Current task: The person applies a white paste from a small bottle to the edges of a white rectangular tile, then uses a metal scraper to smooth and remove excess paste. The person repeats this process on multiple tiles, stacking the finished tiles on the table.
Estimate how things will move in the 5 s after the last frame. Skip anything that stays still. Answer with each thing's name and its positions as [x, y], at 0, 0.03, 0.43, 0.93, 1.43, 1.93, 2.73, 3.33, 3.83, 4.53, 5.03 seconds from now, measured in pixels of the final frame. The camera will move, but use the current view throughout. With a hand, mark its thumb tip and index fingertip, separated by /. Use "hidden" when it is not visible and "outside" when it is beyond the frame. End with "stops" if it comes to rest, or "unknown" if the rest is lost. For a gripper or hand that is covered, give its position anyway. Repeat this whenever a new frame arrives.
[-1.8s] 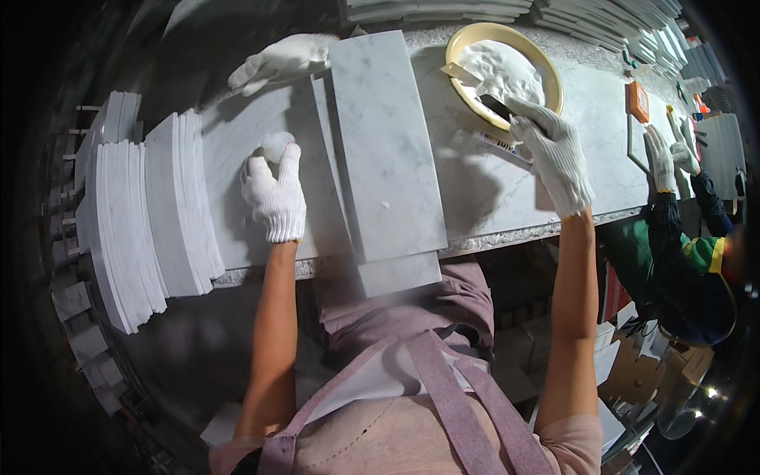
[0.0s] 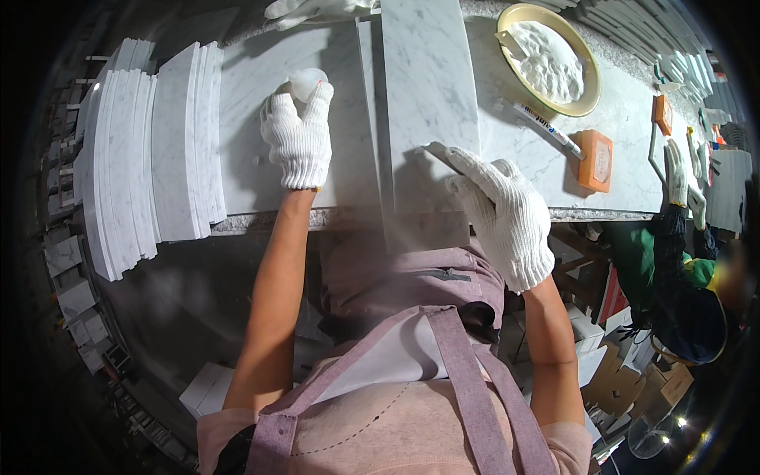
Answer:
small translucent squeeze bottle: [305, 83] [305, 83] [305, 83] [306, 83] [305, 83] [303, 83] [327, 144] [331, 147] [326, 146] stops
flat metal scraper blade: [439, 152] [441, 150] [440, 179] [441, 180] [439, 176] [428, 162] [421, 157] [419, 150] [450, 182] [434, 144] [434, 156]
left hand: [330, 85]/[291, 82] [330, 85]/[291, 82] [327, 87]/[294, 86] [327, 85]/[293, 84] [329, 88]/[296, 86] [323, 87]/[288, 86] [344, 155]/[323, 125] [348, 156]/[325, 126] [343, 158]/[319, 127] stops
right hand: [454, 186]/[449, 157] [454, 184]/[449, 154] [461, 217]/[452, 182] [461, 222]/[451, 187] [457, 218]/[449, 183] [450, 206]/[441, 175] [443, 196]/[438, 162] [446, 192]/[438, 156] [470, 221]/[462, 189] [456, 178]/[448, 145] [462, 197]/[447, 164]

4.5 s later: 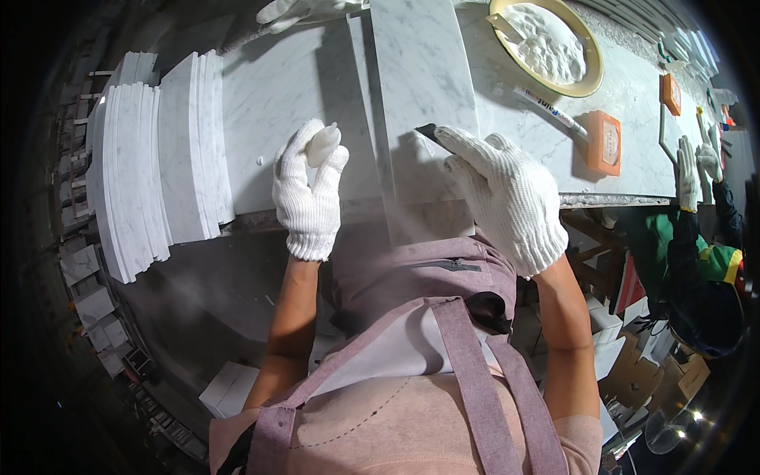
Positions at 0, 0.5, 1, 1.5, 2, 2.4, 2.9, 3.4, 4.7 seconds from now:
small translucent squeeze bottle: [322, 145] [323, 143] [330, 146] [366, 148] [374, 148] [375, 147] [379, 147] stops
flat metal scraper blade: [431, 133] [432, 145] [455, 169] [452, 175] [458, 175] [460, 173] stops
left hand: [340, 153]/[313, 125] [341, 149]/[313, 122] [340, 157]/[317, 126] [351, 166]/[358, 130] [350, 161]/[364, 131] [349, 158]/[366, 129] [352, 154]/[368, 131] stops
right hand: [456, 166]/[445, 133] [462, 185]/[446, 152] [481, 210]/[469, 174] [472, 217]/[468, 177] [471, 218]/[472, 176] [475, 220]/[474, 174] [474, 220]/[474, 175] [490, 217]/[474, 169] [486, 218]/[474, 169]

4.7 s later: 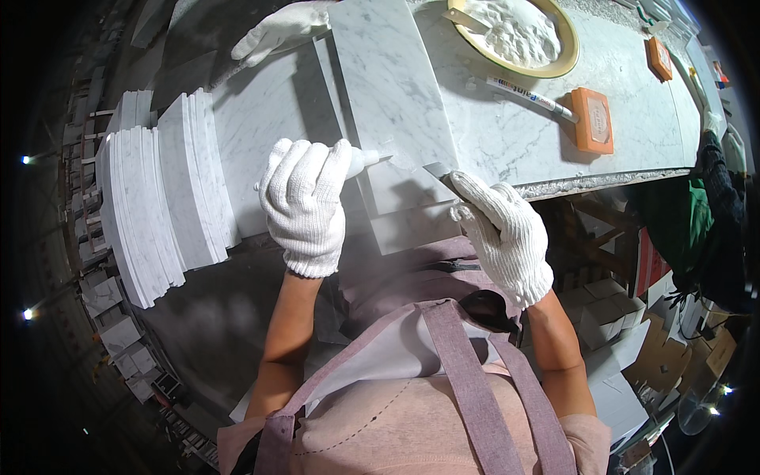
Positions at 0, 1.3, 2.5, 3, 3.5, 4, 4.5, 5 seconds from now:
small translucent squeeze bottle: [356, 162] [259, 137] [252, 134] stops
flat metal scraper blade: [441, 173] [470, 171] [501, 48] [514, 55] [438, 155] [433, 155] [514, 43] [556, 100]
left hand: [332, 171]/[345, 148] [275, 139]/[252, 131] [261, 165]/[218, 155] [363, 178]/[332, 144] [409, 195]/[370, 136] [409, 193]/[369, 136] [424, 192]/[382, 125] [413, 167]/[399, 115]
right hand: [471, 217]/[447, 170] [486, 204]/[484, 163] [523, 52]/[520, 50] [539, 62]/[533, 59] [468, 163]/[459, 154] [462, 164]/[455, 152] [534, 53]/[533, 45] [579, 118]/[564, 104]

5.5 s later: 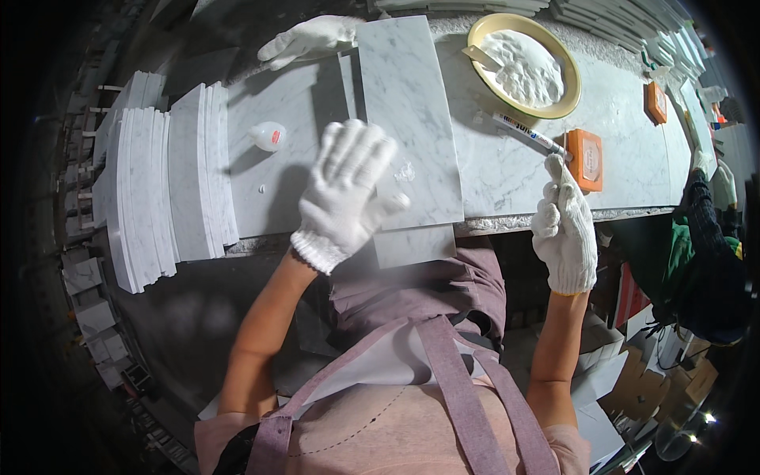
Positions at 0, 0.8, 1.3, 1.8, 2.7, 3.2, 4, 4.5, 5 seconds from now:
flat metal scraper blade: [563, 154] [538, 150] [429, 160] [404, 154] [393, 163] [389, 163] [566, 244] [520, 214] [563, 169]
left hand: [407, 204]/[393, 145] [395, 93]/[369, 65] [385, 55]/[376, 27] [436, 64]/[434, 34] [436, 67]/[432, 44] [435, 66]/[432, 38] [387, 331]/[416, 300] [423, 219]/[422, 174] [410, 260]/[399, 224]
right hand: [566, 185]/[555, 160] [536, 185]/[527, 173] [462, 191]/[450, 161] [437, 182]/[423, 153] [443, 188]/[414, 160] [443, 178]/[409, 159] [553, 263]/[537, 257] [506, 239]/[500, 234] [547, 197]/[537, 195]

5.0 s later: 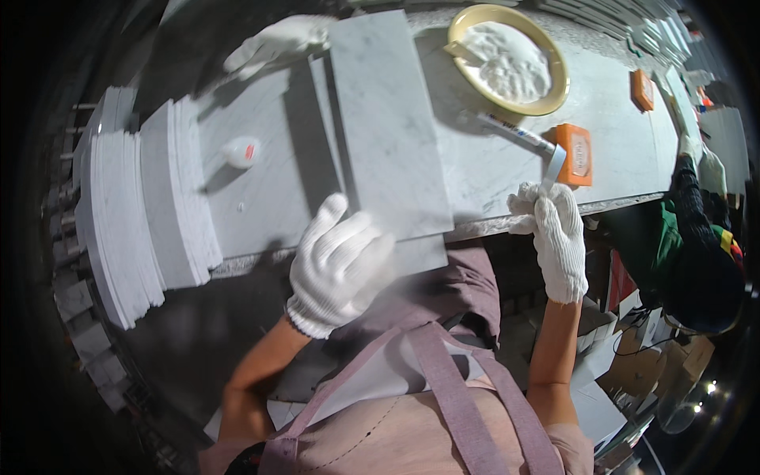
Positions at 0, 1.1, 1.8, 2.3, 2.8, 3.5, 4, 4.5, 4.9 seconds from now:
small translucent squeeze bottle: [241, 152] [241, 152] [241, 152] [241, 152] [241, 152] [238, 153] [271, 165] [274, 169] [278, 173]
flat metal scraper blade: [553, 169] [505, 90] [427, 198] [424, 198] [500, 210] [419, 195] [401, 184] [406, 200] [404, 201]
left hand: [401, 277]/[386, 239] [388, 232]/[376, 218] [378, 231]/[374, 214] [380, 230]/[372, 213] [255, 174]/[213, 168] [256, 150]/[236, 150] [291, 168]/[270, 165] [296, 174]/[273, 168] [299, 178]/[275, 168]
right hand: [538, 199]/[527, 196] [529, 104]/[522, 97] [455, 220]/[453, 199] [458, 223]/[455, 194] [490, 235]/[471, 225] [443, 222]/[432, 192] [425, 215]/[413, 186] [426, 235]/[412, 199] [431, 235]/[420, 205]

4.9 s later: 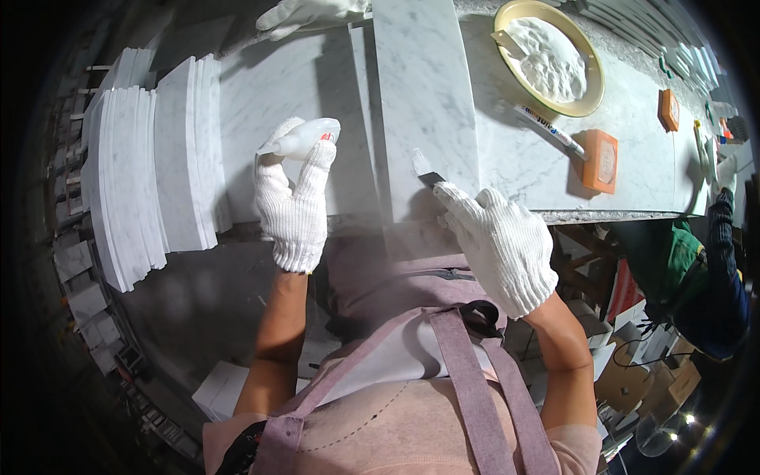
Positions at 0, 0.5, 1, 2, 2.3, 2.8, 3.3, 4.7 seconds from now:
small translucent squeeze bottle: [306, 138] [311, 138] [307, 137] [317, 142] [323, 146] [316, 144] [317, 146] [377, 171]
flat metal scraper blade: [433, 182] [428, 169] [435, 185] [426, 189] [429, 152] [442, 206] [425, 161] [461, 212]
left hand: [326, 146]/[301, 133] [329, 147]/[304, 134] [328, 143]/[302, 123] [338, 149]/[318, 126] [342, 154]/[323, 130] [338, 152]/[319, 127] [337, 154]/[316, 129] [352, 178]/[371, 153]
right hand: [456, 220]/[448, 188] [455, 208]/[443, 173] [455, 223]/[444, 188] [446, 236]/[438, 197] [440, 202]/[437, 166] [455, 241]/[450, 206] [445, 205]/[438, 169] [462, 258]/[469, 216]

